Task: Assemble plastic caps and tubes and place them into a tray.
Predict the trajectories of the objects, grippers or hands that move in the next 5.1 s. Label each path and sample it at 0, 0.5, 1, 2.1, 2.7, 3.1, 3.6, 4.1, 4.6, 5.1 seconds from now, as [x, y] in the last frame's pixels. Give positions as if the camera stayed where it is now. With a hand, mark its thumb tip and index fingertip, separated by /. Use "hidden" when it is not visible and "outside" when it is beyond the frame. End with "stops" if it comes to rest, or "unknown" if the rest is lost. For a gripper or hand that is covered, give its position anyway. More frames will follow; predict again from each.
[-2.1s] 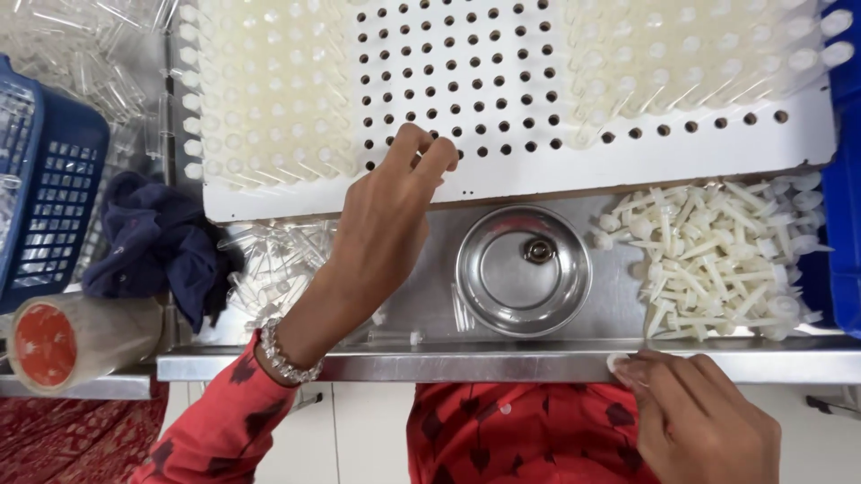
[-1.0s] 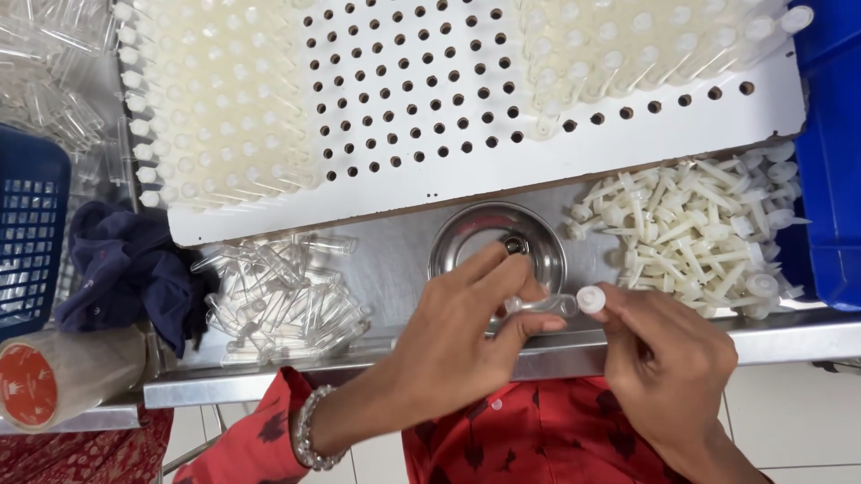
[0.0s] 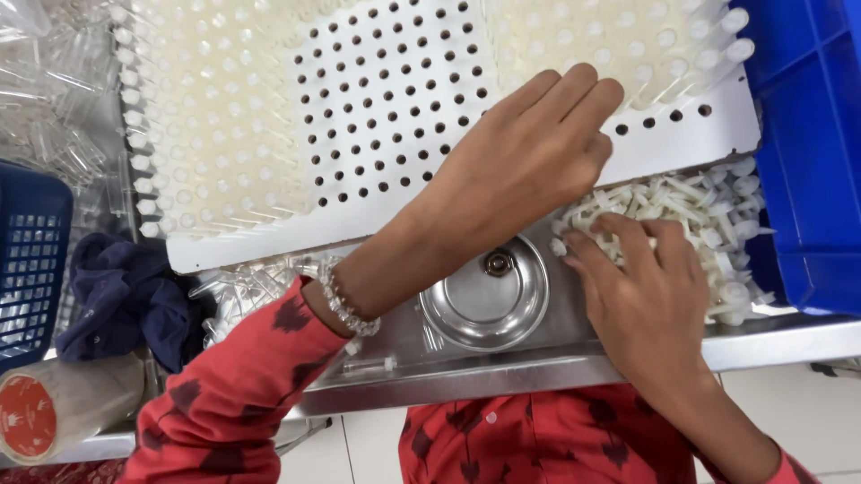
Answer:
white plastic cap with stem: hidden hidden hidden [632, 307] [554, 357] [579, 349] hidden hidden hidden hidden
clear plastic tube: hidden hidden hidden [488, 291] [514, 324] [547, 312] hidden hidden hidden hidden
white plastic cap with stem: hidden hidden hidden hidden hidden hidden hidden [603, 269] [620, 295] [555, 300]
clear plastic tube: hidden hidden hidden hidden hidden hidden hidden hidden [496, 323] [512, 293]
left hand: [568, 147]/[557, 148] [298, 323]/[325, 300] [316, 304]/[330, 266] [472, 301]/[507, 281] [490, 343]/[513, 349] [527, 302]/[564, 316] [498, 195]/[522, 160] [308, 262]/[304, 232] [481, 319]/[517, 300] [510, 297]/[501, 283]
right hand: [576, 258]/[576, 237] [572, 259]/[568, 231] [577, 274]/[580, 252] [621, 312]/[607, 310] [568, 358]/[562, 360] [586, 352]/[568, 368] [579, 270]/[586, 251] [596, 279]/[617, 256] [617, 308]/[600, 297] [592, 310]/[571, 283]

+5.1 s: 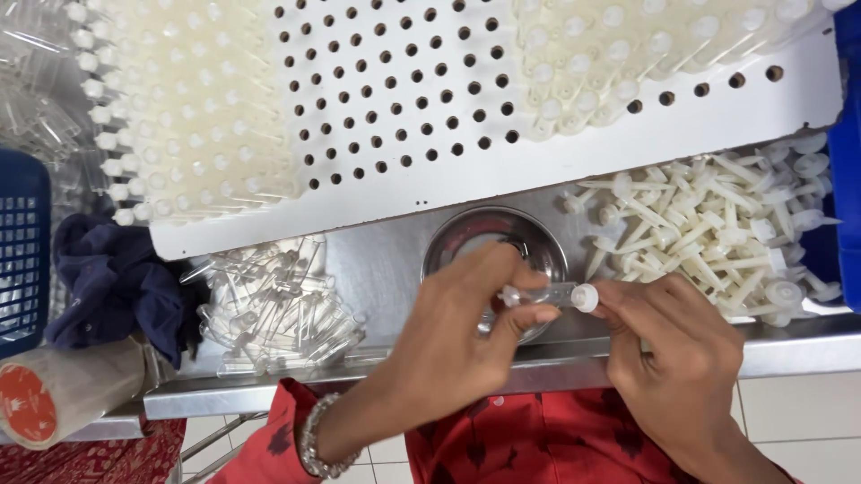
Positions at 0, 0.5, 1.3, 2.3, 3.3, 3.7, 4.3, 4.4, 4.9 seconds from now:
white plastic cap with stem: [584, 297] [584, 345] [617, 334] hidden hidden hidden hidden hidden hidden
clear plastic tube: [538, 296] [562, 328] [586, 276] hidden hidden hidden hidden hidden hidden
white plastic cap with stem: hidden hidden hidden [666, 273] [583, 339] [578, 365] hidden hidden hidden
clear plastic tube: hidden hidden hidden [295, 248] [547, 336] [561, 355] hidden hidden hidden
left hand: [535, 299]/[526, 284] [507, 328]/[537, 322] [594, 279]/[608, 296] [327, 242]/[323, 210] [524, 344]/[536, 344] [534, 353]/[552, 361] [756, 77]/[744, 81] [736, 120]/[738, 104] [442, 334]/[416, 283]
right hand: [625, 309]/[603, 279] [613, 353]/[602, 344] [619, 348]/[598, 343] [650, 283]/[661, 265] [623, 343]/[600, 316] [602, 372]/[588, 371] [644, 266]/[666, 254] [658, 274]/[673, 269] [654, 392]/[655, 372]

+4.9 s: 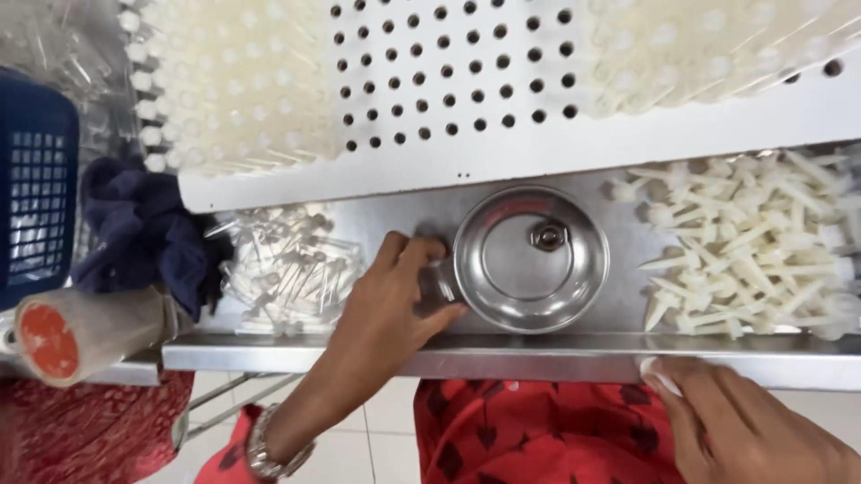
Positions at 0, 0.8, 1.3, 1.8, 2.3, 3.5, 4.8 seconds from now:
white plastic cap with stem: [652, 370] [691, 359] [603, 367] hidden hidden hidden hidden
clear plastic tube: [443, 285] [541, 298] [584, 363] hidden hidden hidden hidden
left hand: [456, 312]/[431, 258] [527, 292]/[557, 282] [560, 365]/[562, 373] [748, 220]/[774, 211] [768, 130]/[816, 86] [528, 302]/[571, 284] outside
right hand: [668, 383]/[671, 363] [723, 382]/[710, 352] [647, 382]/[615, 352] [677, 353]/[662, 335] [693, 342]/[645, 296] [660, 387]/[644, 364] [700, 294]/[715, 279]

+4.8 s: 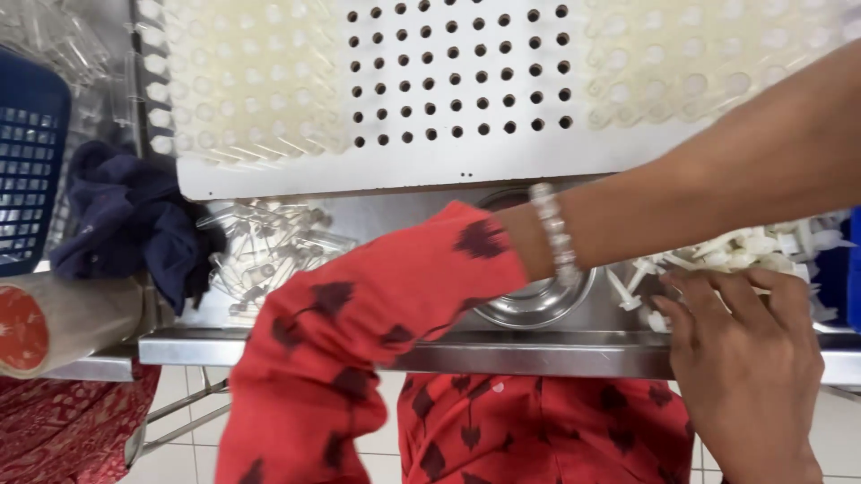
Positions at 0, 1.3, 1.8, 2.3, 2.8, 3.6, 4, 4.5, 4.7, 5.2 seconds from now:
white plastic cap with stem: hidden [595, 363] [595, 333] [586, 391] hidden hidden hidden hidden hidden hidden
clear plastic tube: hidden [423, 135] [529, 248] [562, 362] hidden hidden hidden hidden hidden hidden
white plastic cap with stem: hidden hidden hidden hidden hidden [631, 327] [599, 356] [608, 362] [652, 394] [589, 303]
clear plastic tube: hidden hidden hidden hidden hidden hidden hidden [386, 156] [534, 267] [540, 287]
left hand: [844, 118]/[847, 120] [420, 165]/[449, 146] [514, 267]/[548, 248] [558, 372]/[550, 371] [847, 208]/outside [691, 188]/[677, 191] [299, 262]/[312, 243] [361, 174]/[409, 143] [493, 280]/[528, 272] [542, 296]/[538, 287]
right hand: [673, 297]/[685, 283] [632, 378]/[620, 362] [612, 344]/[608, 324] [611, 399]/[593, 394] [646, 323]/[661, 304] [650, 338]/[643, 318] [616, 378]/[609, 362] [640, 375]/[632, 360] [651, 385]/[632, 397] [607, 315]/[598, 288]

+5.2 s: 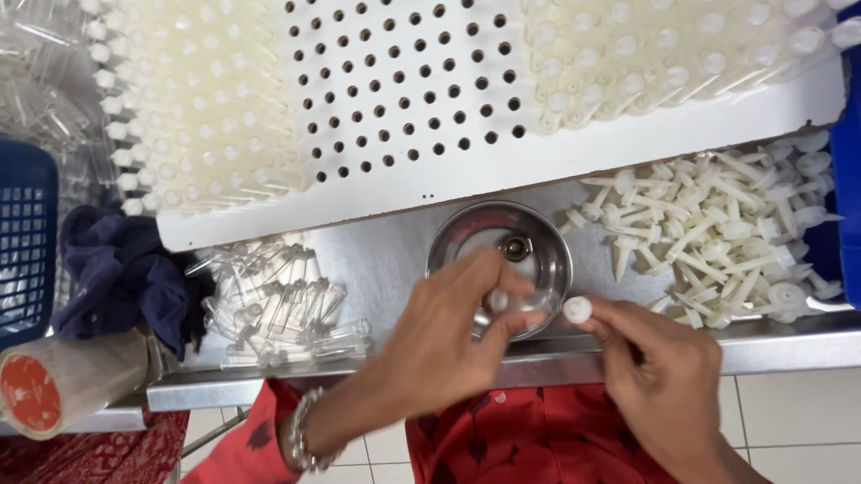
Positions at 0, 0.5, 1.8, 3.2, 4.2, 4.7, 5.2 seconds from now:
white plastic cap with stem: [577, 311] [567, 384] hidden hidden hidden hidden hidden
clear plastic tube: [522, 301] [542, 359] hidden hidden hidden hidden hidden
white plastic cap with stem: hidden hidden [609, 255] [673, 378] [544, 317] hidden hidden
left hand: [525, 310]/[520, 302] [521, 369]/[534, 378] outside [502, 305]/[542, 281] [496, 292]/[519, 286] outside [312, 269]/[286, 269]
right hand: [597, 321]/[584, 295] [567, 392]/[582, 412] [619, 263]/[634, 260] [656, 361]/[642, 373] [566, 343]/[559, 344] [636, 249]/[633, 220] [640, 258]/[620, 229]

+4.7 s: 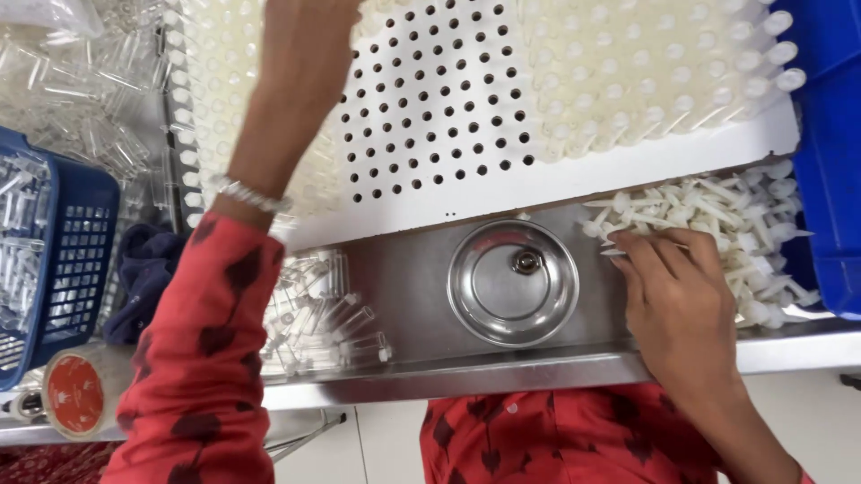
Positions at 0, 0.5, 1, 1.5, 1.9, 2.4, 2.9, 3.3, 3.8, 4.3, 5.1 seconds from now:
white plastic cap with stem: hidden hidden hidden hidden hidden hidden [628, 413] [626, 367] [551, 360] [540, 379] hidden
clear plastic tube: hidden hidden hidden hidden hidden [374, 237] [525, 292] [510, 259] [533, 336] [529, 342] hidden
left hand: [357, 14]/[351, 15] [334, 272]/[310, 272] [342, 266]/[327, 250] [381, 267]/[377, 247] [382, 272]/[389, 249] [357, 263]/[377, 234] [498, 305]/[542, 280] [488, 275]/[541, 247] [500, 335]/[517, 341] [505, 359]/[521, 360] [368, 17]/outside
right hand: [620, 261]/[617, 235] [624, 271]/[606, 244] [624, 253]/[618, 237] [627, 248]/[621, 231] [646, 270]/[621, 239] [659, 379]/[665, 366] [643, 416]/[642, 406] [646, 370]/[640, 347] [570, 370]/[551, 357] [567, 392]/[571, 397] [654, 325]/[617, 294]

